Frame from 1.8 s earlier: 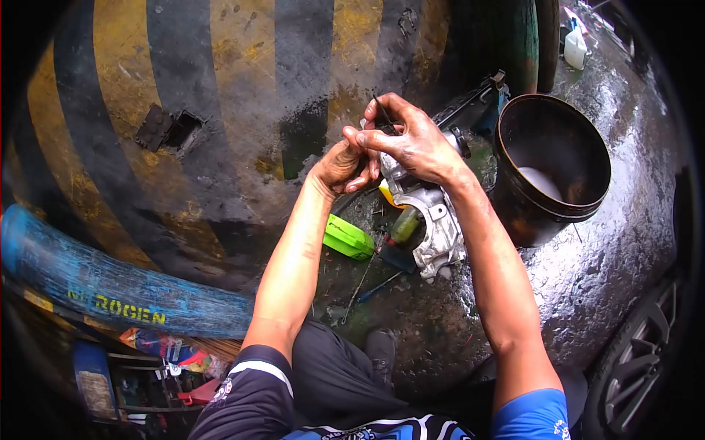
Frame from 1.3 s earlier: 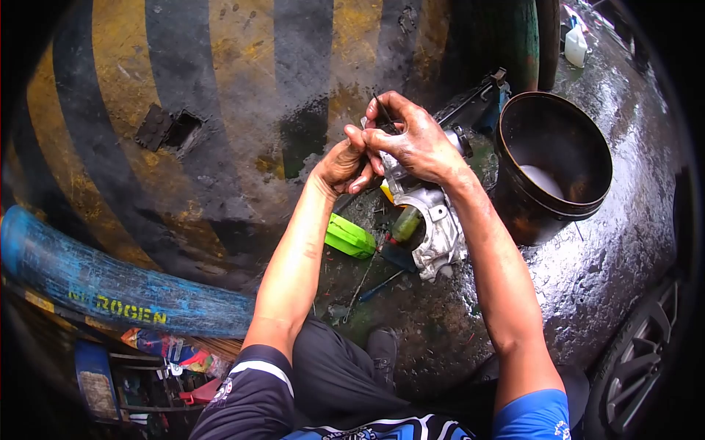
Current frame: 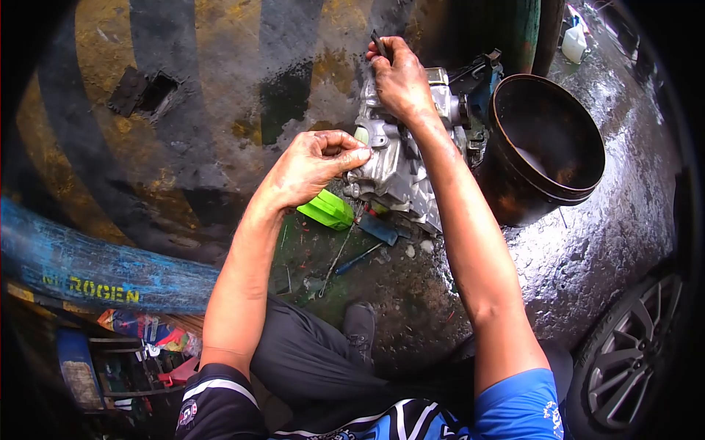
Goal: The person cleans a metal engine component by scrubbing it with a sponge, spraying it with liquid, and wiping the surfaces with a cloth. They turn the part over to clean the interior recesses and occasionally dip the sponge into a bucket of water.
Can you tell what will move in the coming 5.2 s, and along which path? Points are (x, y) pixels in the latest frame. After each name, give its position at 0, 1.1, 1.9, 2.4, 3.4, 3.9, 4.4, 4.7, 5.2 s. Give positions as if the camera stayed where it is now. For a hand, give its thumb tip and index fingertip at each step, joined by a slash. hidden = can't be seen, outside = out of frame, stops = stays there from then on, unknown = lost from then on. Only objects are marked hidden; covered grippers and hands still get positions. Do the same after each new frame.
blue-green scouring sponge: (378, 229) (378, 229) (378, 229) (378, 229) (378, 229) (378, 229) (378, 229) (378, 229) (298, 143)
left hand: (368, 153)/(367, 156) (374, 139)/(370, 148) (378, 126)/(382, 137) (358, 140)/(368, 144) (305, 122)/(304, 152) (185, 192)/(267, 206) (331, 175)/(336, 170) (372, 237)/(374, 216) (297, 153)/(296, 141)

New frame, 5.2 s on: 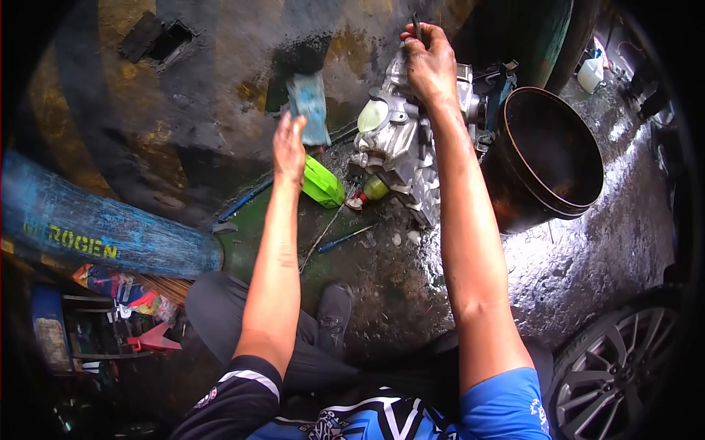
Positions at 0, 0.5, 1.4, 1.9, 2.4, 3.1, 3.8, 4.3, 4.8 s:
silver metal engine valve cover: (410, 137) (427, 149) (430, 124) (421, 122) (414, 129) (422, 132) (426, 132) (419, 123) (423, 111)
blue-green scouring sponge: (310, 108) (397, 79) (419, 64) (424, 55) (425, 67) (422, 101) (421, 123) (418, 116) (393, 155)
left hand: (304, 119)/(304, 108) (407, 107)/(394, 87) (436, 103)/(411, 67) (441, 125)/(401, 57) (415, 25)/(370, 3) (409, 27)/(403, 28) (406, 26)/(404, 32) stops
right hand: (412, 37)/(412, 30) (411, 38)/(415, 25) (441, 32)/(423, 13) (411, 66)/(420, 24) (419, 77)/(427, 37) (413, 111)/(416, 93) (413, 129)/(420, 105) (428, 110)/(431, 98) (405, 160)/(408, 139)

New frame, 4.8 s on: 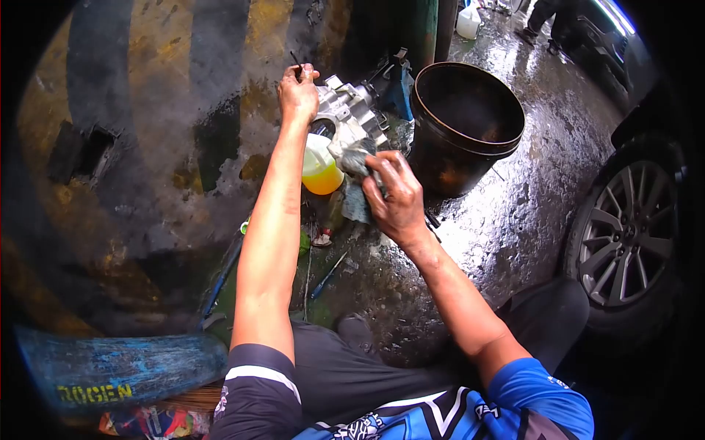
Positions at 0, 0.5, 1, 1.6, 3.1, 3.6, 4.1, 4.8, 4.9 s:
silver metal engine valve cover: (355, 130) (364, 135) (357, 131) (348, 147) (356, 145) (346, 143) (358, 150) (345, 159) (344, 162)
blue-green scouring sponge: (356, 178) (365, 183) (364, 194) (363, 185) (329, 128) (338, 109) (334, 122) (359, 187) (353, 166)
left hand: (309, 62)/(308, 68) (318, 58)/(315, 63) (313, 61)/(311, 67) (299, 72)/(308, 82) (298, 67)/(330, 81) (286, 65)/(332, 77) (289, 61)/(334, 74) (302, 82)/(307, 95) (297, 86)/(306, 97)
right hand: (371, 177)/(367, 158) (377, 176)/(379, 166) (373, 190)/(373, 179) (367, 174)/(373, 158) (339, 139)/(346, 132) (342, 110)/(348, 106) (340, 121)/(338, 120) (371, 194)/(368, 185) (367, 178)/(365, 168)

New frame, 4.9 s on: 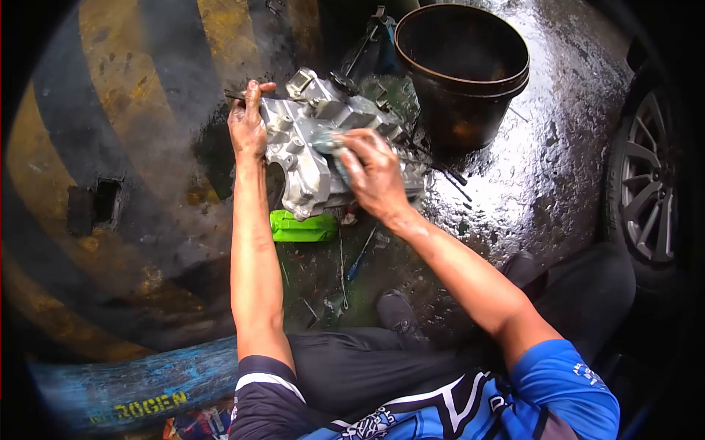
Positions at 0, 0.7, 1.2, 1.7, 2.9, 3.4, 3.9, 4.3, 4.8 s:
silver metal engine valve cover: (328, 141) (336, 155) (341, 149) (335, 142) (333, 153) (336, 150) (337, 149) (336, 143) (338, 142)
blue-green scouring sponge: (329, 144) (369, 177) (361, 184) (381, 182) (427, 169) (419, 173) (396, 119) (389, 117) (415, 123)
left hand: (254, 83)/(271, 89) (245, 98)/(259, 102) (249, 84)/(265, 89) (244, 85)/(254, 88) (243, 100)/(249, 94) (254, 95)/(258, 96) (253, 97)/(260, 95) (256, 88)/(265, 90) (258, 86)/(265, 86)
right hand: (347, 153)/(343, 143) (375, 193)/(370, 182) (353, 200)/(353, 184) (381, 191)/(382, 180) (429, 165)/(432, 161) (417, 177)/(414, 173) (400, 115)/(400, 106) (395, 124)/(387, 112) (423, 123)/(424, 113)

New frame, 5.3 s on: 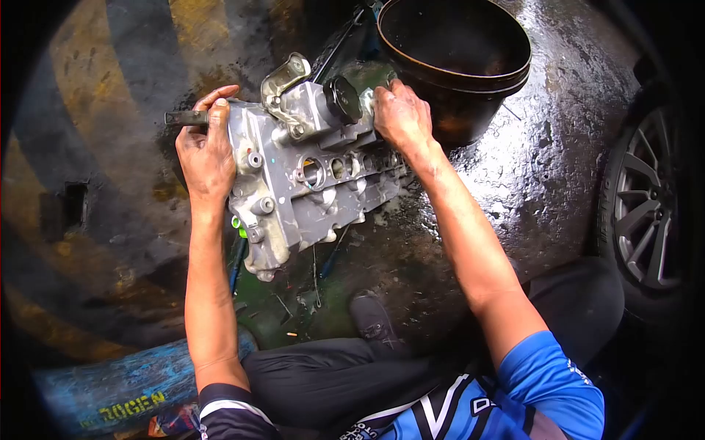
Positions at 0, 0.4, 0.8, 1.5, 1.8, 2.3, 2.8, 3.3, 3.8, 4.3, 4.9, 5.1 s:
silver metal engine valve cover: (311, 167) (311, 169) (309, 182) (308, 175) (302, 175) (300, 178) (293, 182) (301, 179) (302, 180) (300, 185) (308, 183) (307, 178)
blue-green scouring sponge: (379, 92) (383, 114) (419, 128) (406, 168) (418, 152) (379, 174) (382, 182) (380, 173) (366, 174) (401, 138) (460, 82) (437, 8)
left hand: (223, 99)/(234, 90) (218, 106)/(223, 91) (202, 143)/(196, 110) (192, 144)/(200, 133) (185, 149)/(193, 139) (188, 144)/(192, 138) (172, 148)/(175, 139) (187, 144)/(190, 140) (186, 143)/(192, 142) (188, 148)/(191, 148) (187, 146)/(191, 143) (189, 154)/(189, 146)
right hand: (383, 105)/(380, 99) (391, 134)/(390, 128) (423, 121)/(417, 112) (414, 169)/(402, 168) (425, 149)/(426, 129) (390, 161)/(390, 150) (391, 166)/(392, 156) (388, 168)/(390, 153) (364, 176)/(379, 148) (378, 171)/(381, 143) (469, 84)/(475, 61) (451, 3)/outside

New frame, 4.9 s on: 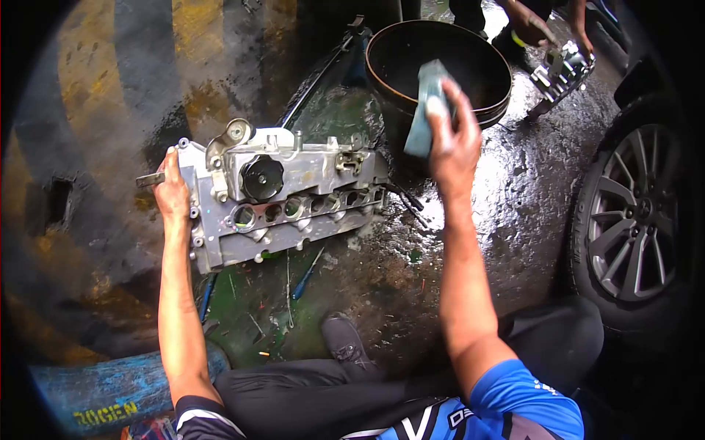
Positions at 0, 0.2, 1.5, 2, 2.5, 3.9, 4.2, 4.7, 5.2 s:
silver metal engine valve cover: (281, 200) (280, 196) (265, 186) (270, 230) (277, 222) (266, 233) (263, 238) (261, 247) (259, 241)
blue-green scouring sponge: (427, 106) (412, 37) (374, 51) (207, 165) (231, 162) (295, 199) (281, 179) (281, 182) (315, 221)
left hand: (172, 152)/(175, 151) (173, 161)/(173, 154) (180, 163)/(186, 157) (165, 154)/(196, 146) (191, 180)/(201, 172) (190, 175)/(201, 169) (190, 179)/(200, 167) (193, 185)/(205, 170) (187, 180)/(198, 168)
right hand: (435, 107)/(443, 85) (425, 32)/(424, 21) (382, 46)/(364, 41) (215, 177)/(211, 148) (244, 177)/(219, 139) (305, 214)/(295, 203) (285, 200)/(263, 196) (275, 209)/(257, 196) (299, 221)/(296, 209)

